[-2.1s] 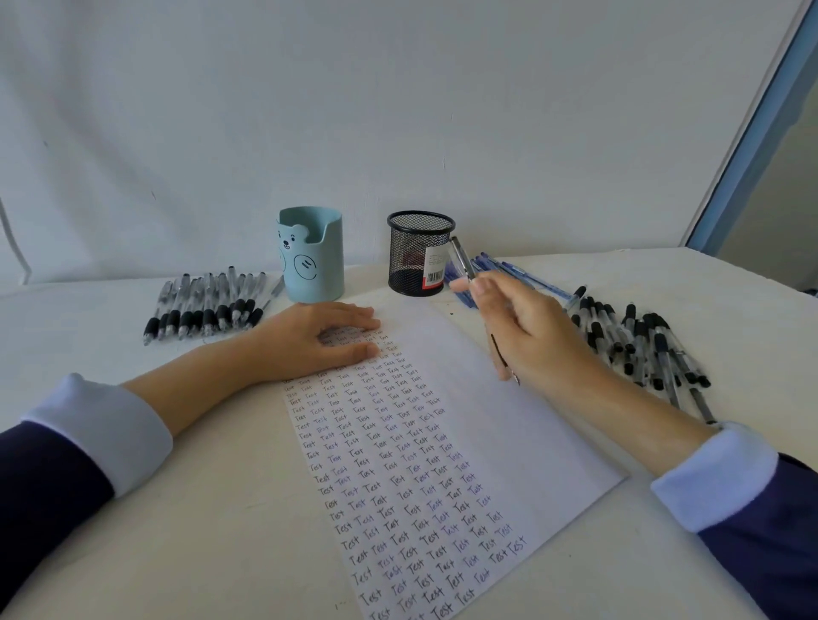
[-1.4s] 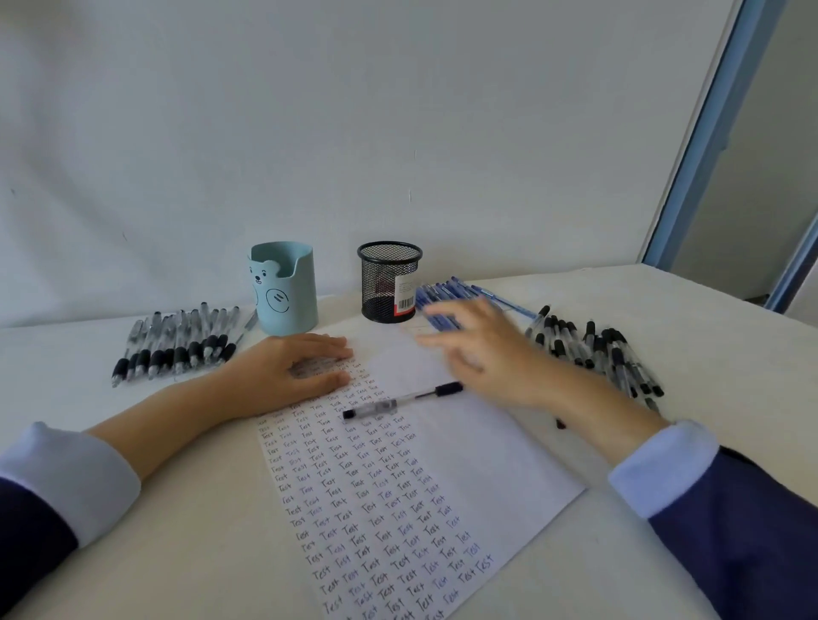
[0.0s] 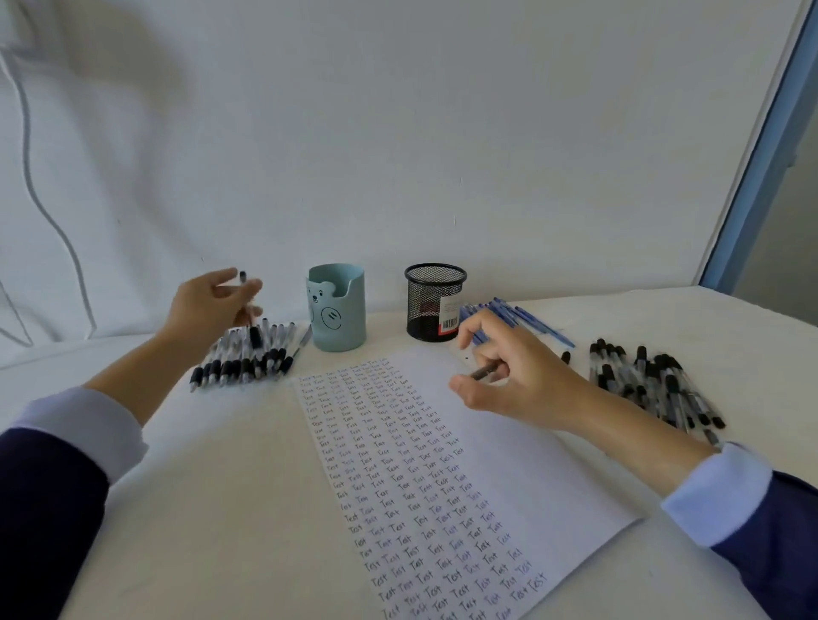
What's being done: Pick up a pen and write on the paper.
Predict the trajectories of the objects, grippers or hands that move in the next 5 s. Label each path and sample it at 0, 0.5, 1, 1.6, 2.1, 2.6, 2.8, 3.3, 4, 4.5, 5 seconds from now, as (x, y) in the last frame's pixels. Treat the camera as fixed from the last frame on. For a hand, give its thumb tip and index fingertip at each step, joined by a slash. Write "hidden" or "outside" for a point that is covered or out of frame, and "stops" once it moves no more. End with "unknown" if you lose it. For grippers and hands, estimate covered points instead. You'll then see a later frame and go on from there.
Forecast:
clear pen with black grip: (489, 369) (527, 340) (516, 380) (503, 383) (503, 385) (506, 381) (507, 381) (506, 358) (463, 433) (455, 424) (328, 263)
clear pen with black grip: hidden hidden (557, 381) (557, 381) (557, 381) (557, 381) (557, 381) (557, 381) (557, 381) (558, 381) (502, 364)
left hand: (259, 285)/(236, 273) (279, 275)/(290, 271) (409, 381)/(417, 375) (397, 385)/(410, 370) (397, 385)/(411, 370) (408, 390)/(412, 369) (416, 396)/(412, 367) (416, 396)/(412, 368) (416, 393)/(412, 367) (472, 442)/(469, 411) (320, 268)/(320, 265)
right hand: (446, 385)/(461, 351) (511, 293)/(462, 305) (439, 405)/(474, 432) (446, 423)/(484, 437) (448, 426)/(487, 439) (453, 423)/(489, 437) (455, 423)/(485, 438) (460, 356)/(472, 386) (460, 429)/(423, 403) (556, 377)/(526, 374) (488, 365)/(485, 366)

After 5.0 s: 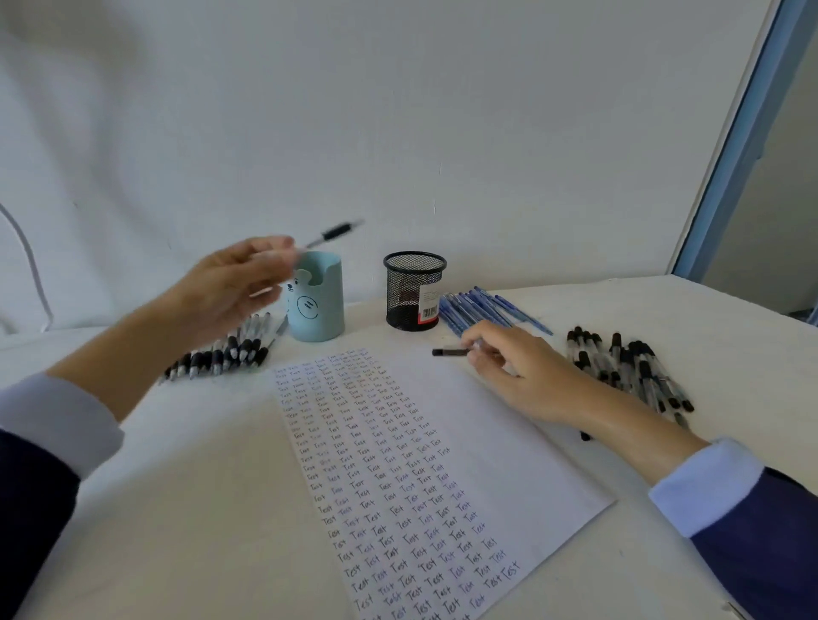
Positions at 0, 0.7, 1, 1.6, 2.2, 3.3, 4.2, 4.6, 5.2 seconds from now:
clear pen with black grip: (300, 249) (225, 327) hidden hidden hidden hidden hidden hidden hidden
clear pen with black grip: (479, 352) (472, 385) (489, 366) (487, 385) (486, 389) (487, 385) (423, 422) (434, 422) (390, 336)
left hand: (292, 254)/(293, 252) (238, 302)/(225, 305) (244, 292)/(234, 289) (380, 381)/(395, 363) (381, 382)/(396, 365) (382, 382)/(396, 365) (381, 380)/(396, 365) (434, 416)/(441, 385) (397, 350)/(395, 338)
right hand: (466, 353)/(463, 354) (431, 371)/(417, 357) (452, 359)/(424, 349) (428, 419)/(469, 429) (429, 423)/(469, 435) (437, 416)/(474, 430) (420, 427)/(397, 394) (560, 344)/(524, 343) (480, 317)/(456, 312)

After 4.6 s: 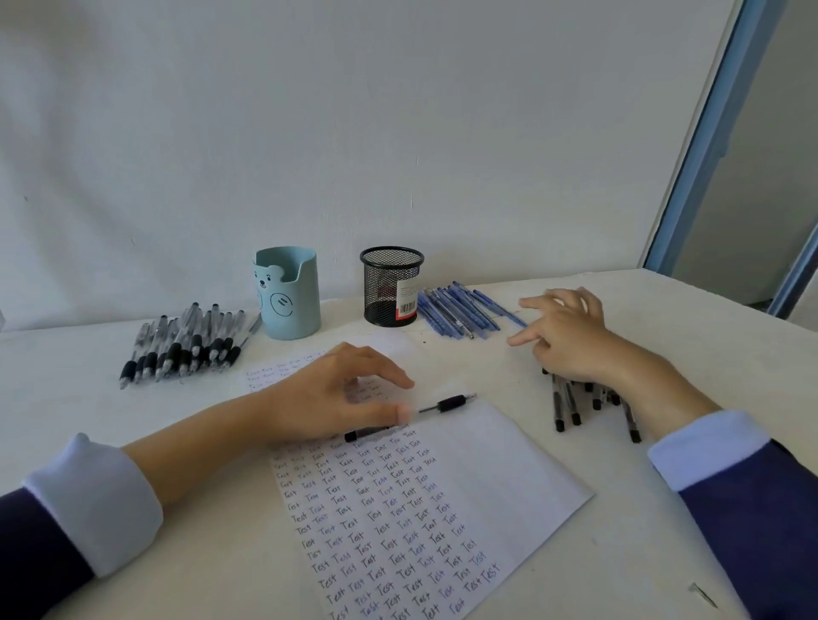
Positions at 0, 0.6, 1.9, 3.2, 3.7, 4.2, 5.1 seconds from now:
clear pen with black grip: (409, 418) (363, 332) hidden hidden hidden hidden hidden
clear pen with black grip: hidden (461, 326) (474, 332) (462, 380) stops
left hand: (410, 412)/(418, 381) (372, 346)/(371, 334) (267, 307)/(254, 329) (379, 399)/(394, 361) (377, 396)/(392, 361) (358, 373)/(374, 351) (359, 374)/(376, 350)
right hand: (536, 337)/(501, 337) (456, 311)/(433, 307) (444, 316)/(412, 317) (407, 414)/(444, 416) (408, 417)/(443, 419) (414, 419)/(452, 414) (417, 416)/(455, 411)

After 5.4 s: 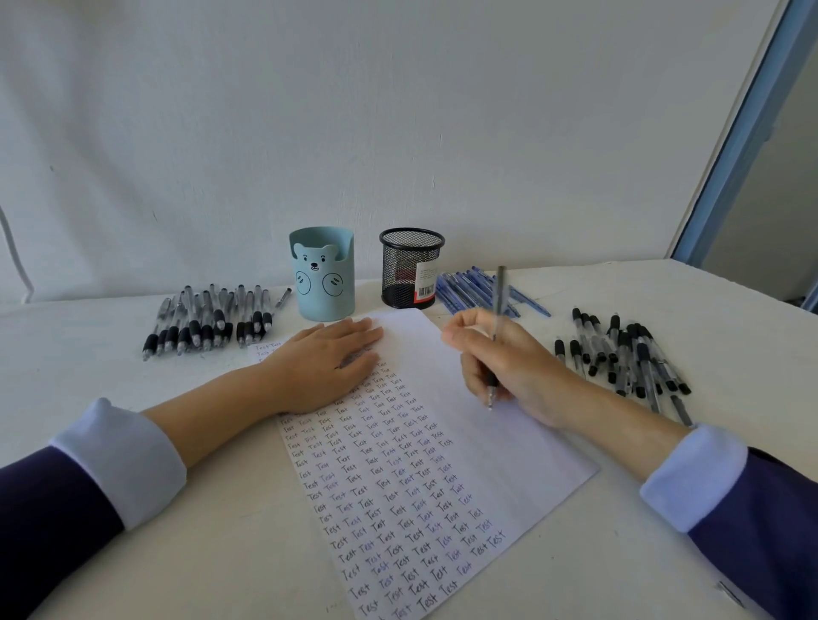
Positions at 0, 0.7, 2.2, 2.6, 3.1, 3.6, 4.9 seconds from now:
clear pen with black grip: (496, 336) (475, 318) (322, 284) (232, 292) (218, 318) hidden hidden
clear pen with black grip: (561, 362) hidden (494, 317) (462, 314) (489, 291) (515, 326) (486, 367)
left hand: (379, 356)/(387, 327) (384, 358)/(398, 331) (316, 252)/(327, 257) (243, 273)/(238, 267) (213, 297)/(251, 282) (244, 257)/(268, 241) (402, 383)/(418, 348)
right hand: (440, 330)/(448, 345) (463, 313)/(445, 298) (488, 314)/(490, 328) (466, 327)/(465, 313) (505, 265)/(482, 267) (536, 249)/(477, 299) (425, 406)/(469, 419)

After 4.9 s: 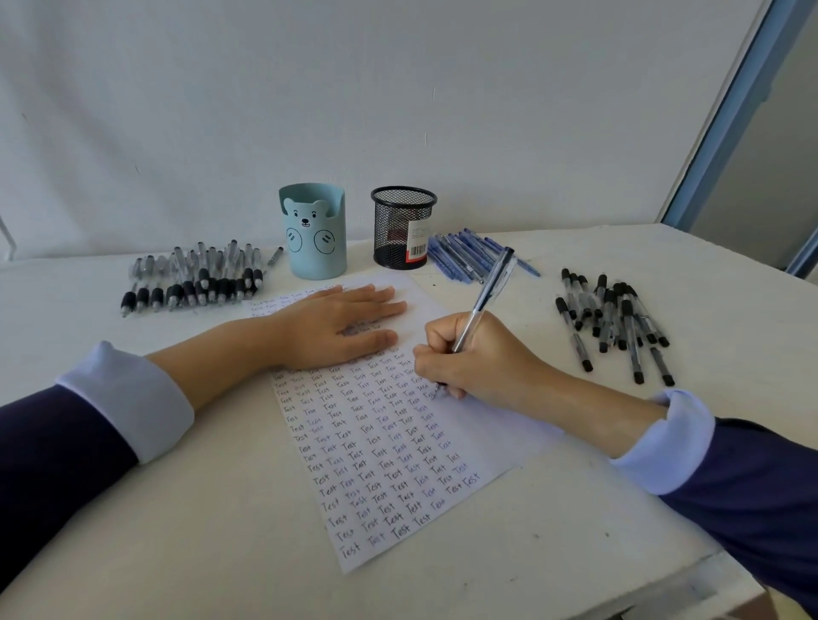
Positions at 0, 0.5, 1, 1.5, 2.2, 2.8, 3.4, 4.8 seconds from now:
clear pen with black grip: (476, 316) (471, 320) (470, 320) (470, 318) (460, 269) (446, 338) (405, 273) hidden
clear pen with black grip: (574, 335) (574, 335) (574, 335) (574, 335) hidden hidden (512, 316) (510, 252)
left hand: (394, 335)/(409, 304) (393, 336)/(409, 304) (392, 335)/(409, 303) (392, 335)/(409, 303) (376, 312)/(387, 296) (406, 326)/(402, 306) (362, 255)/(366, 254) (393, 324)/(403, 302)
right hand: (417, 356)/(458, 366) (414, 364)/(455, 375) (417, 367)/(459, 373) (420, 367)/(459, 372) (454, 264)/(438, 263) (527, 295)/(548, 284) (522, 277)/(497, 284) (481, 228)/(485, 263)

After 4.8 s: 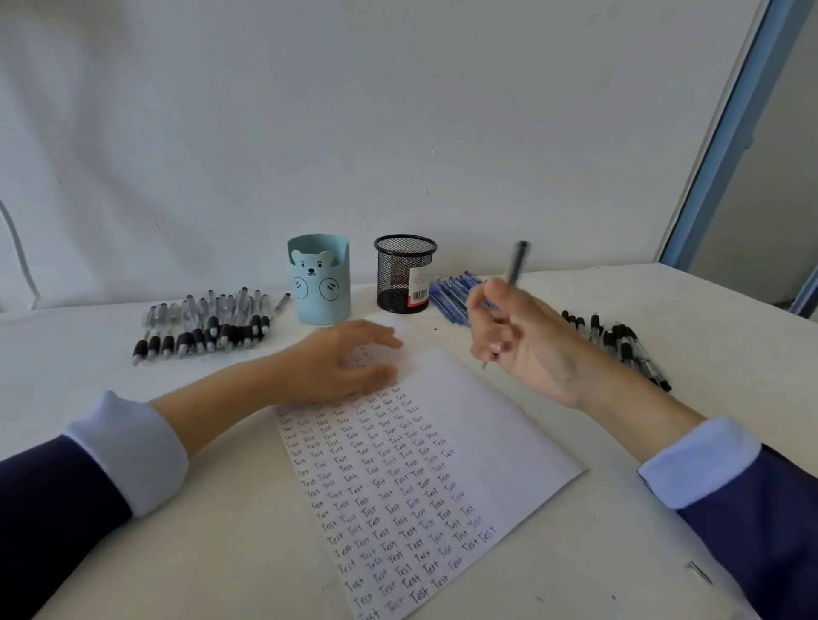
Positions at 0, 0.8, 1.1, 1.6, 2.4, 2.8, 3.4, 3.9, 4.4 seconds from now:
clear pen with black grip: (505, 303) (495, 374) (492, 380) (493, 377) (495, 376) (525, 354) (479, 345) (470, 365) (452, 395)
left hand: (395, 371)/(404, 348) (396, 378)/(403, 345) (398, 378)/(403, 346) (396, 378)/(403, 345) (397, 376)/(403, 346) (397, 376)/(402, 345) (385, 360)/(388, 334) (386, 361)/(388, 334) (403, 356)/(405, 354)
right hand: (475, 283)/(481, 313) (434, 405)/(479, 418) (429, 422)/(475, 428) (440, 422)/(480, 427) (438, 419)/(481, 423) (459, 346)/(477, 411) (466, 346)/(442, 320) (447, 366)/(427, 343) (499, 331)/(495, 304)

